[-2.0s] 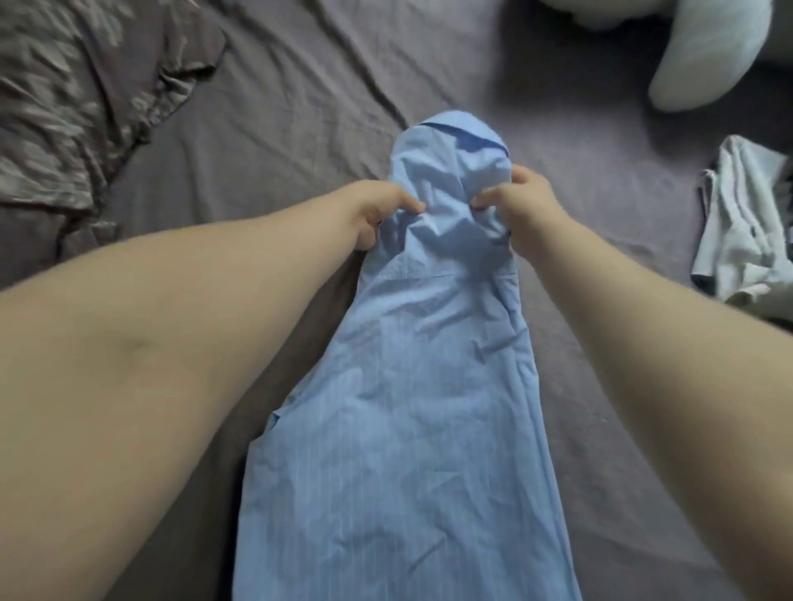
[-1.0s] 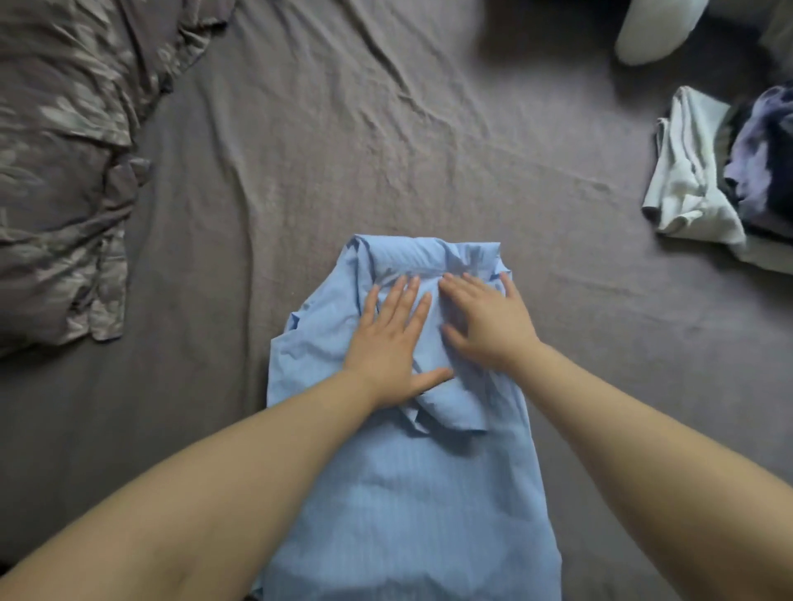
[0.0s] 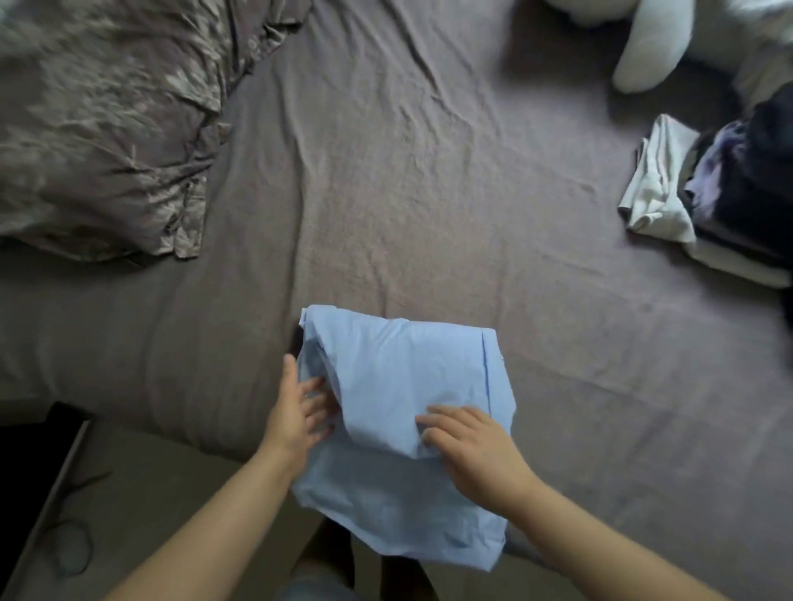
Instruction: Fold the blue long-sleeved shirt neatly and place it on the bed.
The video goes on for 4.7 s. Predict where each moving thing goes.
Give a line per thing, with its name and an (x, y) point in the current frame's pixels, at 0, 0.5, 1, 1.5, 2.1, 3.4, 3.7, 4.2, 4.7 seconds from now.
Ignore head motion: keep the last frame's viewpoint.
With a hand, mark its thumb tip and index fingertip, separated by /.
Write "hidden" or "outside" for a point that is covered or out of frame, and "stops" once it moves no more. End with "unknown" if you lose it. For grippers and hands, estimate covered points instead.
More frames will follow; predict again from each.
blue long-sleeved shirt: (406, 427) (399, 431) (401, 430) (436, 350) (435, 350) (408, 443) (416, 454) (749, 562) outside
left hand: (306, 358)/(336, 377) (333, 336)/(328, 344) (357, 362)/(303, 368) (364, 300)/(350, 284) (408, 263)/(399, 244) (356, 371)/(332, 336) (360, 400)/(333, 380) (717, 481)/(608, 314) outside
right hand: (447, 450)/(431, 451) (405, 382)/(418, 340) (458, 401)/(502, 393) (513, 344)/(540, 329) (496, 291)/(502, 277) (498, 411)/(529, 398) (479, 433)/(489, 437) outside outside

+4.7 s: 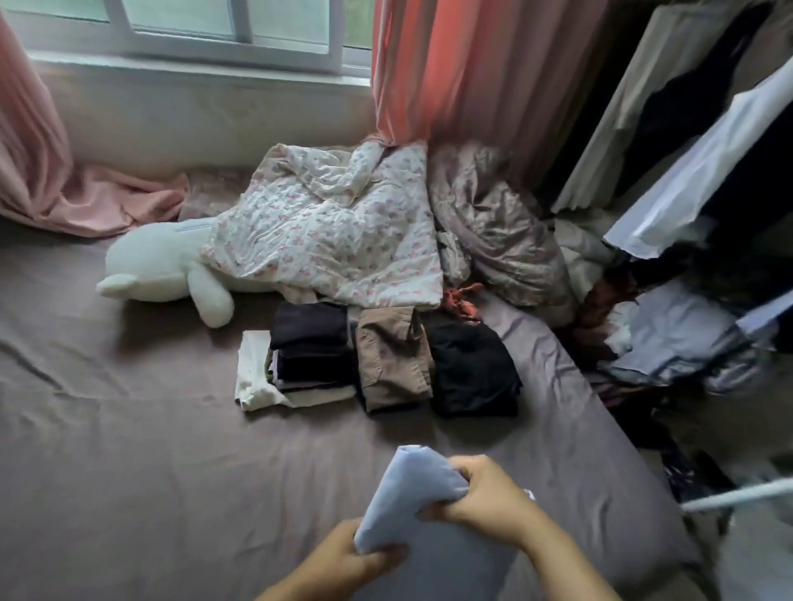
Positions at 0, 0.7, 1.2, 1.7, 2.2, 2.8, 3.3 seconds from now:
blue long-sleeved shirt: (431, 533) (565, 422) (492, 356) (488, 362) (554, 343) (544, 353) (537, 356)
stack of folded black clothes: (473, 366) (473, 366) (473, 366) (495, 343) (570, 388) (536, 413) (536, 413)
left hand: (403, 556)/(415, 528) (519, 381)/(541, 394) (471, 354)/(447, 355) (472, 350)/(434, 352) (557, 337)/(536, 311) (561, 359)/(547, 335) (539, 364)/(530, 346)
right hand: (418, 517)/(430, 500) (588, 423)/(561, 414) (490, 361)/(490, 349) (485, 350)/(474, 363) (547, 365)/(534, 360) (589, 366)/(607, 376) (536, 353)/(538, 338)

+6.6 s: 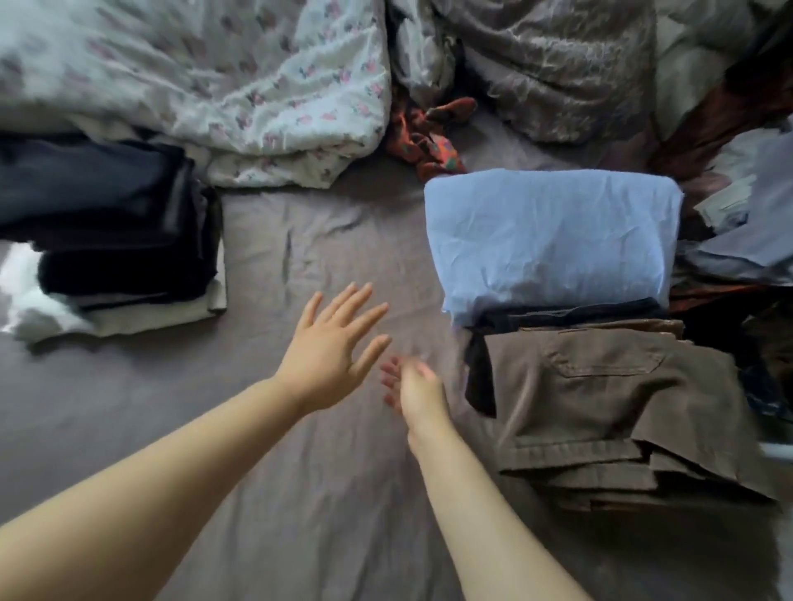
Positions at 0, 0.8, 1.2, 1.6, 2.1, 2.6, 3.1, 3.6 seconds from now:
stack of folded black and white clothes: (111, 229) (154, 232) (163, 265) (283, 410) (337, 501) outside (647, 519) (638, 526)
left hand: (394, 338)/(388, 303) (106, 205)/(76, 183) (102, 236)/(85, 210) (228, 408)/(229, 350) (277, 460)/(283, 442) outside/(491, 600) (689, 578)/(629, 529) (603, 534)/(526, 501)
right hand: (394, 366)/(380, 365) (181, 182)/(183, 230) (120, 231)/(140, 253) (268, 403)/(322, 396) (342, 583)/(392, 531) outside (737, 519)/(736, 467) (773, 532)/(792, 454)

